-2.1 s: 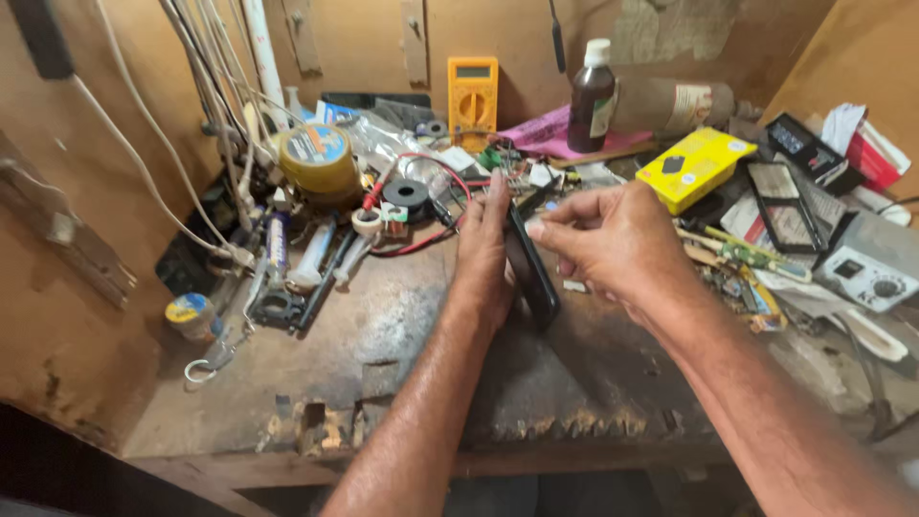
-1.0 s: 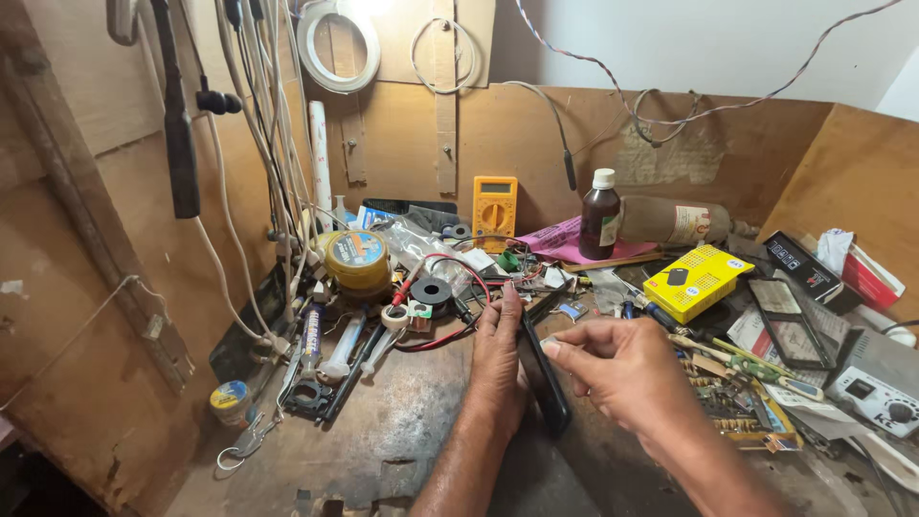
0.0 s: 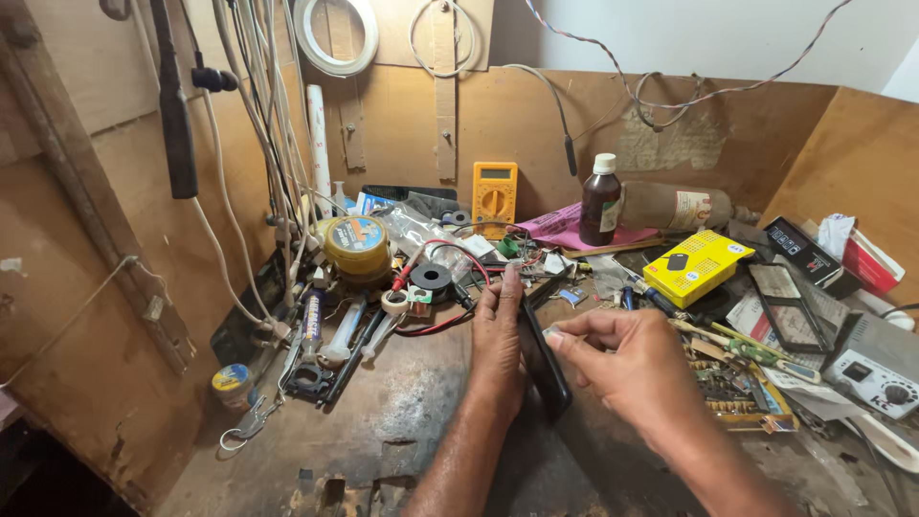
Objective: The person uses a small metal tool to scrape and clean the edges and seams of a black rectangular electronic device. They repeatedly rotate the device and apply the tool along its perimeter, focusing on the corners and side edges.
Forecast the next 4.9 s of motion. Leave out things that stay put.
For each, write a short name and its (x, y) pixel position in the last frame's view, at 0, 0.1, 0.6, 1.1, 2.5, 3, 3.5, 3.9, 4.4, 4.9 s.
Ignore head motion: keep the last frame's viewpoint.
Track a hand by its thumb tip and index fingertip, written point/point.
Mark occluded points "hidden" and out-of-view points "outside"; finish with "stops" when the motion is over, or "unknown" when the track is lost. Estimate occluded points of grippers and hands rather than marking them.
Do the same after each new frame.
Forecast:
small metal scraping tool: (557, 332) (558, 335) (559, 336) (560, 340) (550, 330) (550, 341) (582, 359) (602, 369) (595, 383) (597, 409)
left hand: (507, 271)/(523, 283) (510, 274)/(524, 286) (513, 275)/(529, 291) (511, 272)/(529, 294) (499, 272)/(520, 286) (495, 271)/(521, 287) (500, 271)/(516, 300) stops
right hand: (548, 332)/(549, 336) (552, 336)/(555, 347) (550, 341)/(553, 337) (555, 343)/(557, 356) (548, 330)/(551, 340) (544, 341)/(552, 352) (547, 349)/(554, 341) (555, 361)/(559, 376) (559, 371)/(563, 353) (561, 371)/(571, 390)

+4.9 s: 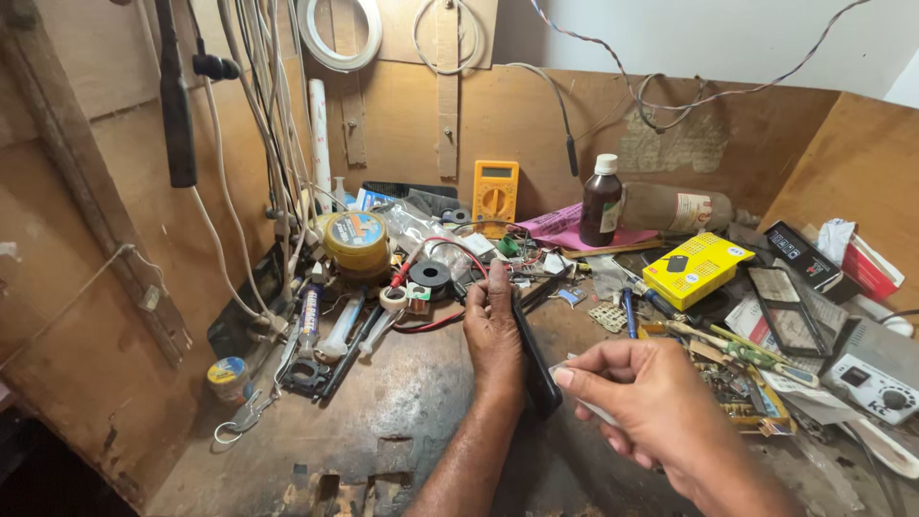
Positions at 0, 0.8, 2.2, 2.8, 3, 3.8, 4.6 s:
black smartphone: (534, 355) (538, 353) (523, 346) (517, 350) (517, 348) (494, 339) (504, 345)
small metal scraping tool: (595, 409) (591, 400) (600, 389) (592, 409) (591, 411) (523, 372) (587, 399)
left hand: (495, 269)/(512, 294) (545, 296)/(520, 290) (497, 275)/(498, 283) (489, 268)/(491, 280) (489, 268)/(492, 278) (461, 273)/(475, 291) (457, 280)/(473, 288)
right hand: (559, 371)/(568, 390) (569, 361)/(567, 366) (567, 369)/(566, 349) (552, 385)/(554, 363) (549, 384)/(552, 364) (524, 381)/(525, 357) (579, 367)/(577, 358)

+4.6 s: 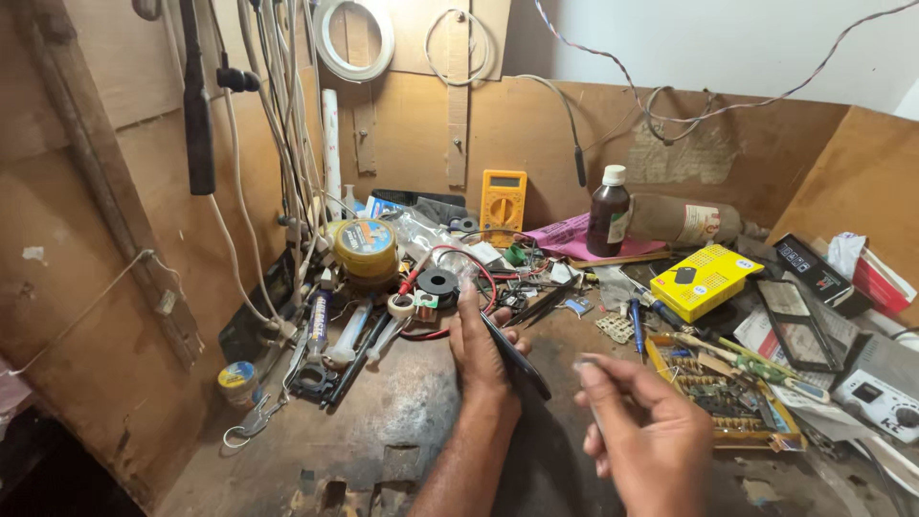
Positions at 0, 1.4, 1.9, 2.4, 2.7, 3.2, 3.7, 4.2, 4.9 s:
black smartphone: (511, 355) (554, 318) (516, 301) (517, 310) (521, 314) (526, 314) (538, 314) (542, 315) (540, 321)
small metal scraping tool: (595, 411) (656, 317) (593, 344) (571, 310) (573, 315) (581, 316) (623, 358) (624, 355) (617, 354)
left hand: (465, 289)/(480, 297) (578, 365)/(542, 263) (558, 321)/(500, 255) (555, 335)/(502, 264) (557, 341)/(507, 266) (562, 340)/(514, 266) (567, 345)/(528, 272) (565, 344)/(537, 272) (562, 346)/(530, 277)
right hand: (587, 378)/(584, 369) (618, 305)/(608, 323) (597, 352)/(595, 343) (582, 321)/(583, 306) (580, 326)/(583, 312) (586, 328)/(592, 313) (598, 334)/(600, 315) (595, 332)/(599, 317) (595, 339)/(598, 327)

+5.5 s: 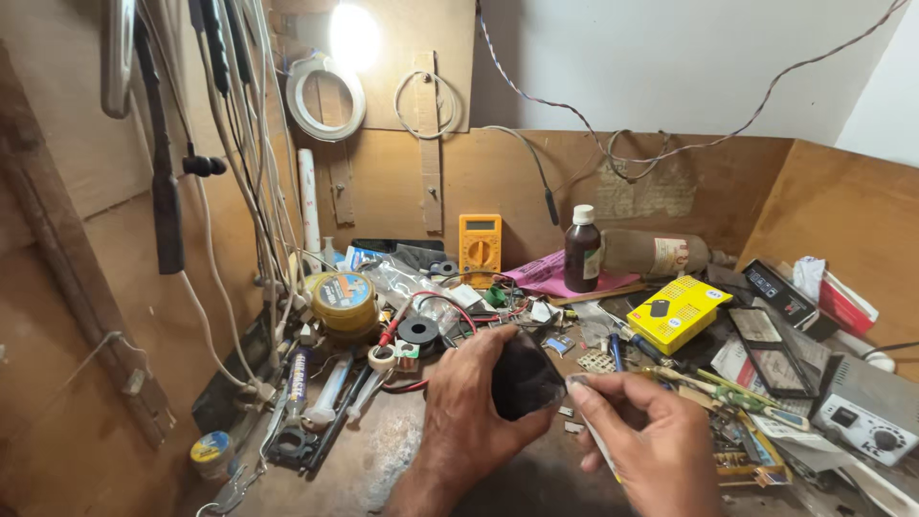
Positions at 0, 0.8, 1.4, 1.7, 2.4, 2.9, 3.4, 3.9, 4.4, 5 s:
black smartphone: (521, 378) (531, 392) (541, 401) (542, 403) (550, 416) (544, 413) (539, 396) (521, 366) (496, 376) (504, 379)
small metal scraping tool: (600, 444) (577, 364) (629, 414) (623, 420) (628, 395) (628, 421) (619, 419) (608, 403) (570, 387) (563, 388)
left hand: (549, 406)/(514, 330) (557, 428)/(529, 347) (563, 436)/(548, 356) (563, 444)/(553, 357) (556, 464)/(558, 380) (557, 455)/(559, 378) (549, 442)/(529, 333) (520, 341)/(525, 352) (498, 346)/(480, 339) (509, 349)/(489, 345)
right hand: (575, 388)/(573, 384) (578, 376)/(579, 359) (587, 381)/(591, 364) (585, 384)/(593, 374) (593, 390)/(598, 391) (603, 387)/(609, 397) (572, 415)/(582, 412) (565, 388)/(577, 379) (567, 397)/(568, 389) (562, 399)/(562, 389)

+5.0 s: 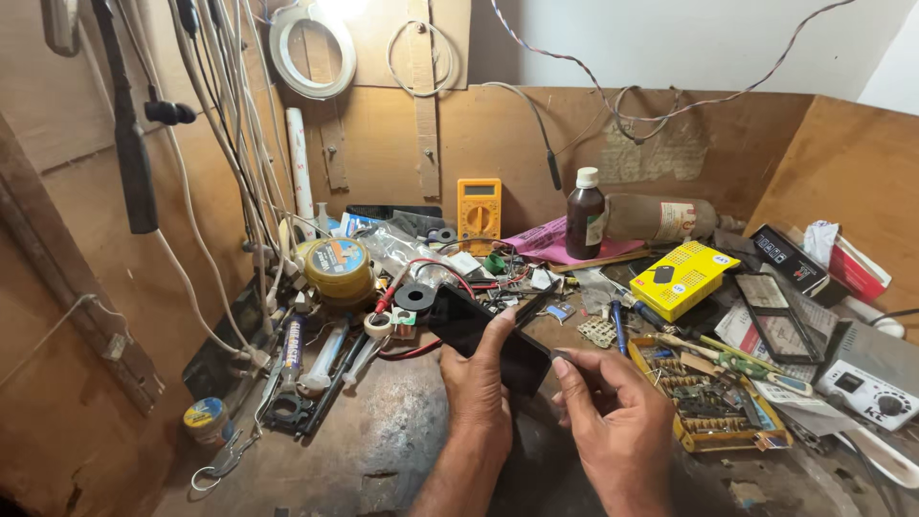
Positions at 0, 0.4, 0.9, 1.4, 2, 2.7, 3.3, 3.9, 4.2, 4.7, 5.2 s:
black smartphone: (501, 346) (501, 346) (498, 347) (477, 336) (481, 337) (493, 331) (481, 331) (485, 337) stops
small metal scraping tool: (561, 355) (562, 355) (560, 354) (559, 352) (587, 383) (568, 374) (609, 410) (559, 400) (551, 397) (537, 364) (527, 359)
left hand: (506, 316)/(486, 313) (505, 316)/(486, 310) (501, 317)/(475, 310) (505, 317)/(475, 310) (512, 318)/(470, 309) (534, 323)/(476, 325) (506, 316)/(483, 312) (478, 309)/(491, 311) (476, 306)/(489, 311) (460, 305)/(472, 308) (460, 306)/(474, 312)
right hand: (560, 366)/(560, 356) (562, 366)/(564, 356) (560, 365)/(564, 357) (555, 363)/(561, 363) (562, 360)/(567, 357) (572, 371)/(573, 360) (584, 351)/(580, 353) (552, 359)/(557, 348) (544, 357)/(549, 347) (543, 365)/(545, 355) (530, 371)/(537, 355)

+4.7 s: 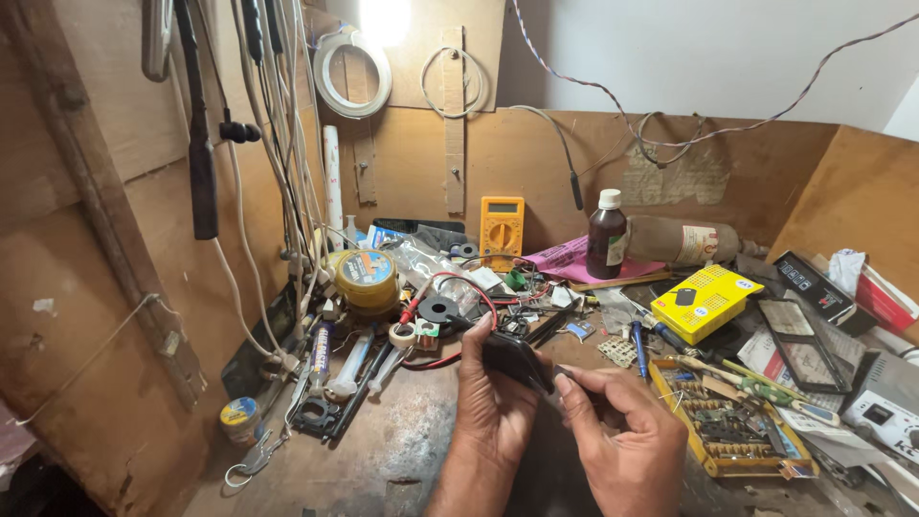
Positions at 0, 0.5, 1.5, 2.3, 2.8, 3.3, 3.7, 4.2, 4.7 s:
small metal scraping tool: (560, 382) (550, 377) (579, 369) (597, 436) (607, 431) (569, 370) (568, 368) (571, 372) (602, 422)
left hand: (484, 320)/(495, 323) (484, 320)/(497, 327) (520, 330)/(520, 340) (542, 337)/(498, 335) (537, 340)/(512, 328) (507, 330)/(509, 339) (509, 331)/(512, 339) (511, 331)/(502, 341) (528, 335)/(495, 327)
right hand: (566, 383)/(568, 373) (554, 389)/(561, 373) (579, 376)/(588, 371) (587, 385)/(588, 392) (594, 399)/(591, 396) (576, 381)/(577, 370) (572, 378)/(576, 367) (574, 381)/(580, 370) (583, 391)/(585, 379)

